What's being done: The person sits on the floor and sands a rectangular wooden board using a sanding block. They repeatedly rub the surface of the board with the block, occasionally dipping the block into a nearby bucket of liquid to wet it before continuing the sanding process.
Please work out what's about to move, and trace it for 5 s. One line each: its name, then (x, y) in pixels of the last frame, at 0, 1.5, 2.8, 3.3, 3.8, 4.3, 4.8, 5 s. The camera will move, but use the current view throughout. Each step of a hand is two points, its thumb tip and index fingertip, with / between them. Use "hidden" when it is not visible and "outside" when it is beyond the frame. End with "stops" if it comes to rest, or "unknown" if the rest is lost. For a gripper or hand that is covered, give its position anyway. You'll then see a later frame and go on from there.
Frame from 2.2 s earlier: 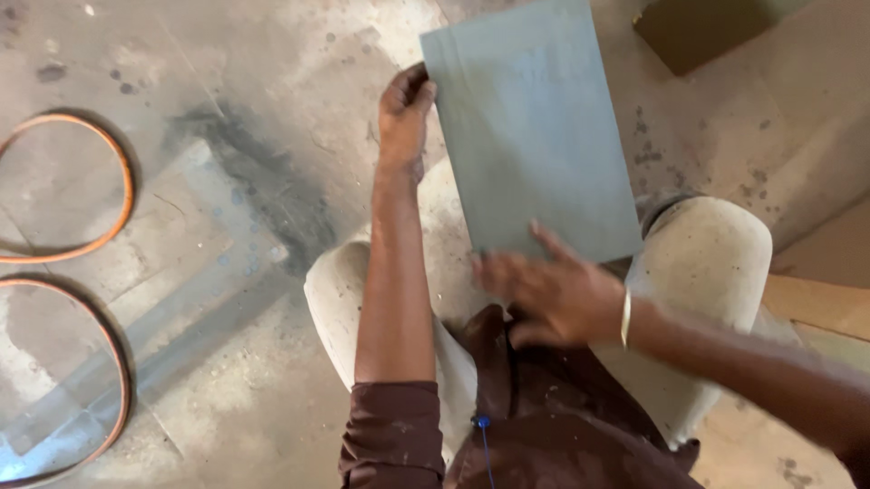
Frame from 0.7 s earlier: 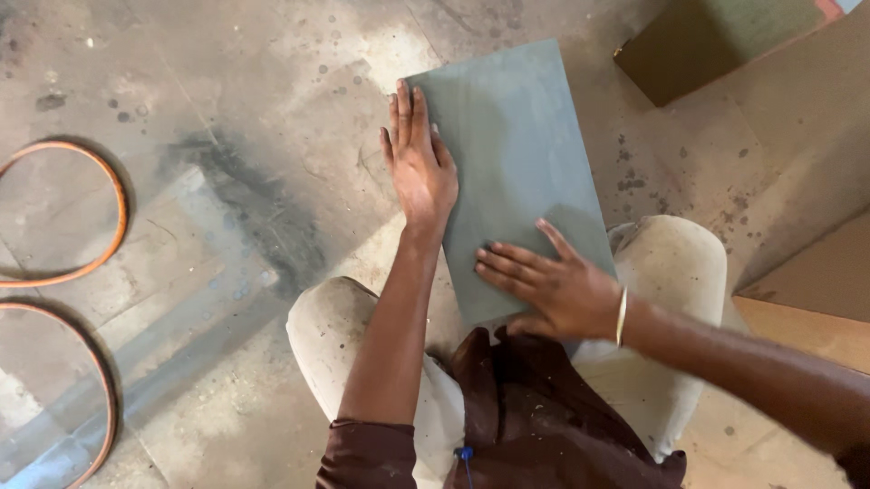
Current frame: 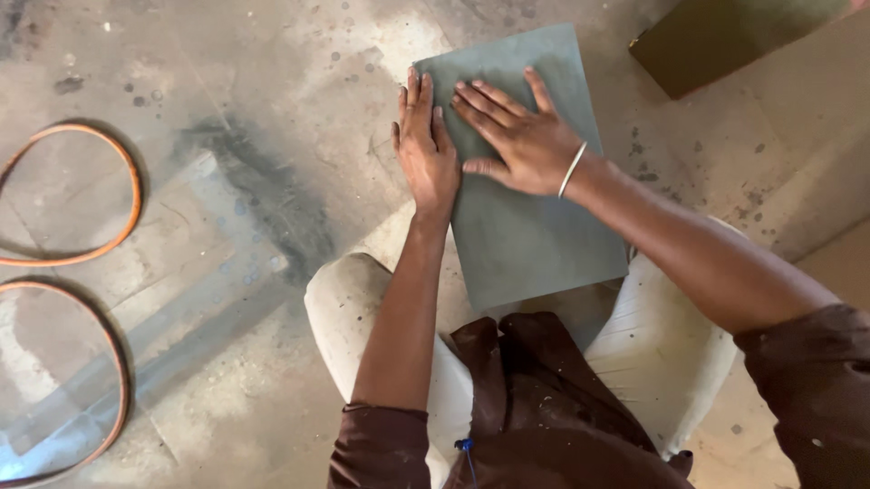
small dark sanding pad: (465, 92) hidden (559, 30) (525, 27) (528, 143) (472, 210) (418, 53) (457, 189)
left hand: (436, 110)/(428, 76) (454, 107)/(431, 72) (436, 105)/(414, 80) (429, 109)/(414, 86) (496, 178)/(449, 137) (453, 193)/(435, 147) (451, 76)/(404, 29) (477, 205)/(433, 141)
right hand: (466, 183)/(457, 112) (494, 253)/(483, 177) (505, 89)/(522, 28) (482, 101)/(500, 42) (517, 187)/(540, 133) (496, 96)/(494, 62) (474, 103)/(483, 77) (473, 108)/(478, 77)

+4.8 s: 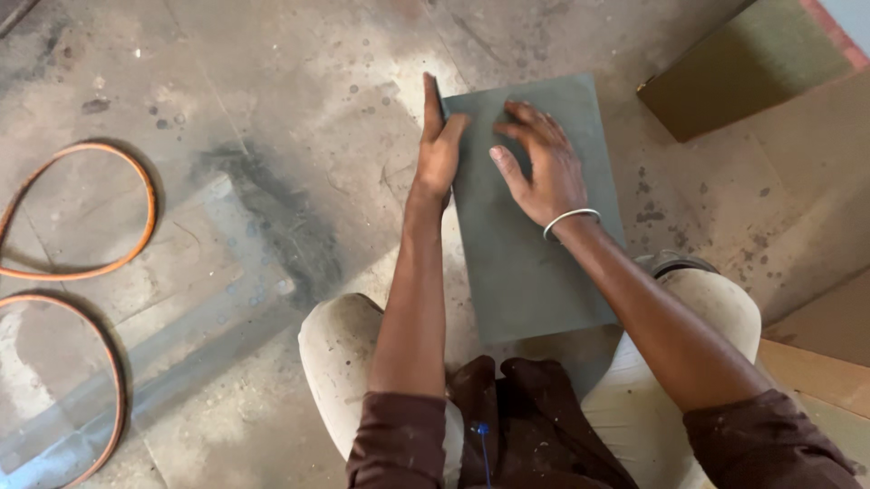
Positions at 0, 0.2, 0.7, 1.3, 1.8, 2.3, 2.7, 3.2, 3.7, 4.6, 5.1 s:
small dark sanding pad: (440, 106) (472, 234) (478, 333) hidden hidden hidden hidden hidden hidden hidden hidden
left hand: (471, 128)/(428, 83) (490, 250)/(451, 188) (496, 365)/(455, 304) (527, 306)/(492, 250) (493, 281)/(483, 227) (527, 231)/(483, 184) (526, 126)/(474, 73) (536, 139)/(491, 79) (588, 164)/(546, 90) (623, 157)/(616, 84) (639, 153)/(622, 77)

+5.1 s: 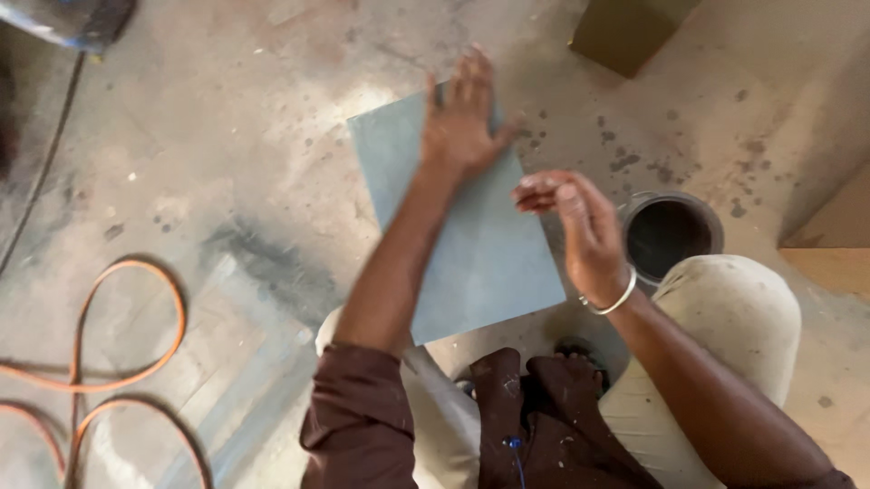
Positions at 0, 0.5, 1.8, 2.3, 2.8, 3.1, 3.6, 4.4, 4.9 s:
left hand: (524, 118)/(483, 53) (490, 342)/(466, 265) (547, 349)/(538, 283) (565, 334)/(536, 281) (432, 177)/(371, 144) (522, 348)/(472, 289) (500, 320)/(463, 265) (401, 130)/(334, 100) (406, 142)/(336, 117)
right hand: (570, 183)/(533, 183) (486, 172)/(473, 170) (417, 179)/(412, 182) (414, 184)/(410, 182) (452, 124)/(428, 148) (456, 123)/(430, 149) (453, 124)/(425, 148) (448, 125)/(424, 150) (445, 131)/(423, 154)

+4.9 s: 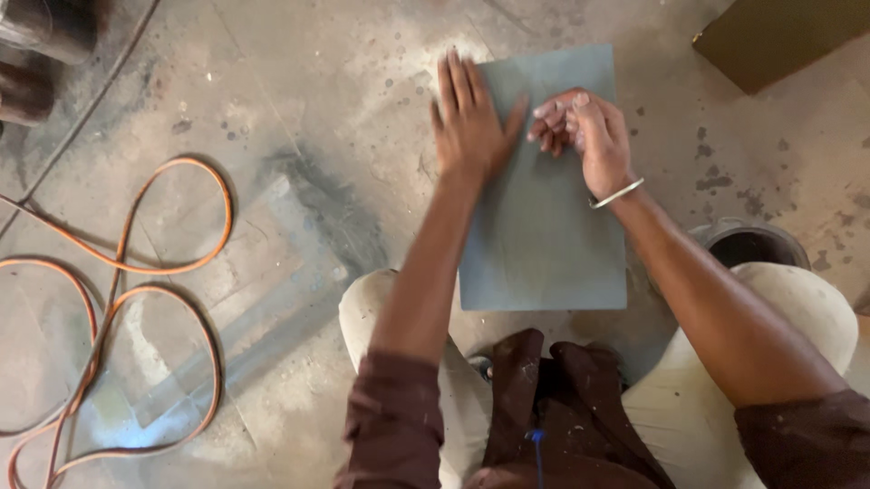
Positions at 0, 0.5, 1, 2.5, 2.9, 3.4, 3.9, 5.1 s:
left hand: (531, 96)/(465, 51) (542, 129)/(488, 69) (581, 230)/(564, 155) (642, 277)/(648, 188) (560, 88)/(516, 37) (584, 238)/(540, 166) (635, 309)/(608, 220) (554, 329)/(586, 280)
right hand: (588, 93)/(547, 114) (610, 81)/(563, 112) (664, 75)/(623, 116) (780, 67)/(701, 111) (614, 127)/(587, 143) (658, 89)/(615, 115) (670, 81)/(615, 110) (544, 154)/(537, 153)

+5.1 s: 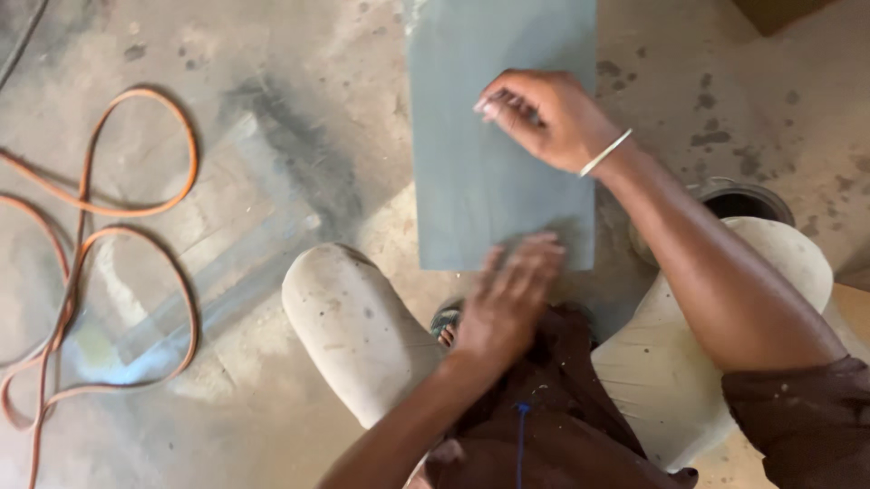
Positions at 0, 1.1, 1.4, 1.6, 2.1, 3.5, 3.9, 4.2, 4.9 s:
grey-blue rectangular wooden board: (503, 129) (503, 129) (503, 129) (503, 129) (503, 129) (491, 124) (493, 127) (484, 133) (501, 136)
small dark sanding pad: hidden hidden hidden hidden hidden (419, 188) (415, 184) outside outside
left hand: (512, 293)/(548, 242) (464, 274)/(461, 218) (581, 284)/(539, 201) (509, 82)/(443, 5) (529, 182)/(477, 110) (342, 123)/(412, 99) (336, 128)/(409, 94) (391, 104)/(391, 73) (422, 116)/(399, 87)
right hand: (497, 96)/(494, 96) (511, 55)/(494, 77) (538, 25)/(505, 60) (564, 21)/(530, 53) (583, 11)/(539, 48) (452, 279)/(406, 204) (435, 275)/(402, 192) (414, 66)/(412, 1) (491, 55)/outside

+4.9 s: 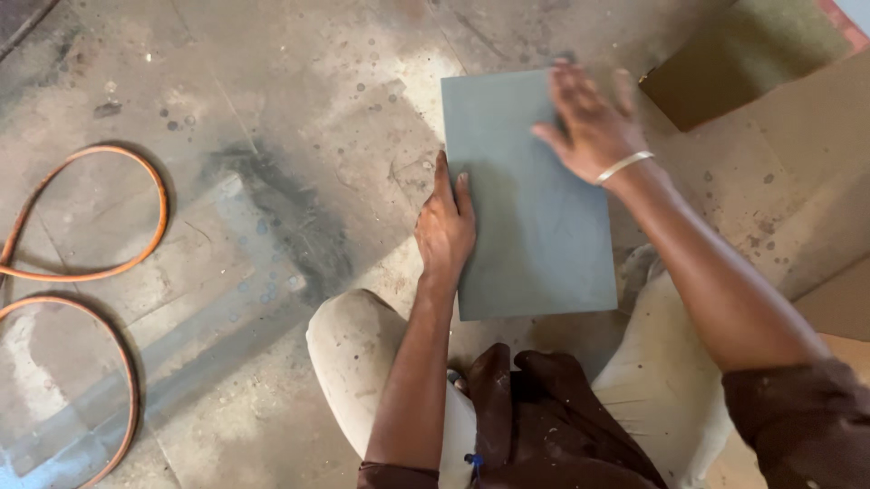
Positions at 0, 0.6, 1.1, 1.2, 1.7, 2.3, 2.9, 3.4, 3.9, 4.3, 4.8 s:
small dark sanding pad: (564, 62) (521, 57) (556, 204) (533, 252) (518, 232) (559, 162) (565, 130) (562, 234) (560, 268) (609, 282) (585, 278)
right hand: (524, 128)/(541, 67) (490, 129)/(508, 66) (543, 295)/(553, 214) (536, 339)/(525, 260) (536, 315)/(518, 244) (565, 242)/(549, 174) (557, 219)/(551, 140) (545, 335)/(543, 255) (583, 324)/(553, 274) (611, 340)/(601, 292) (576, 332)/(574, 279)

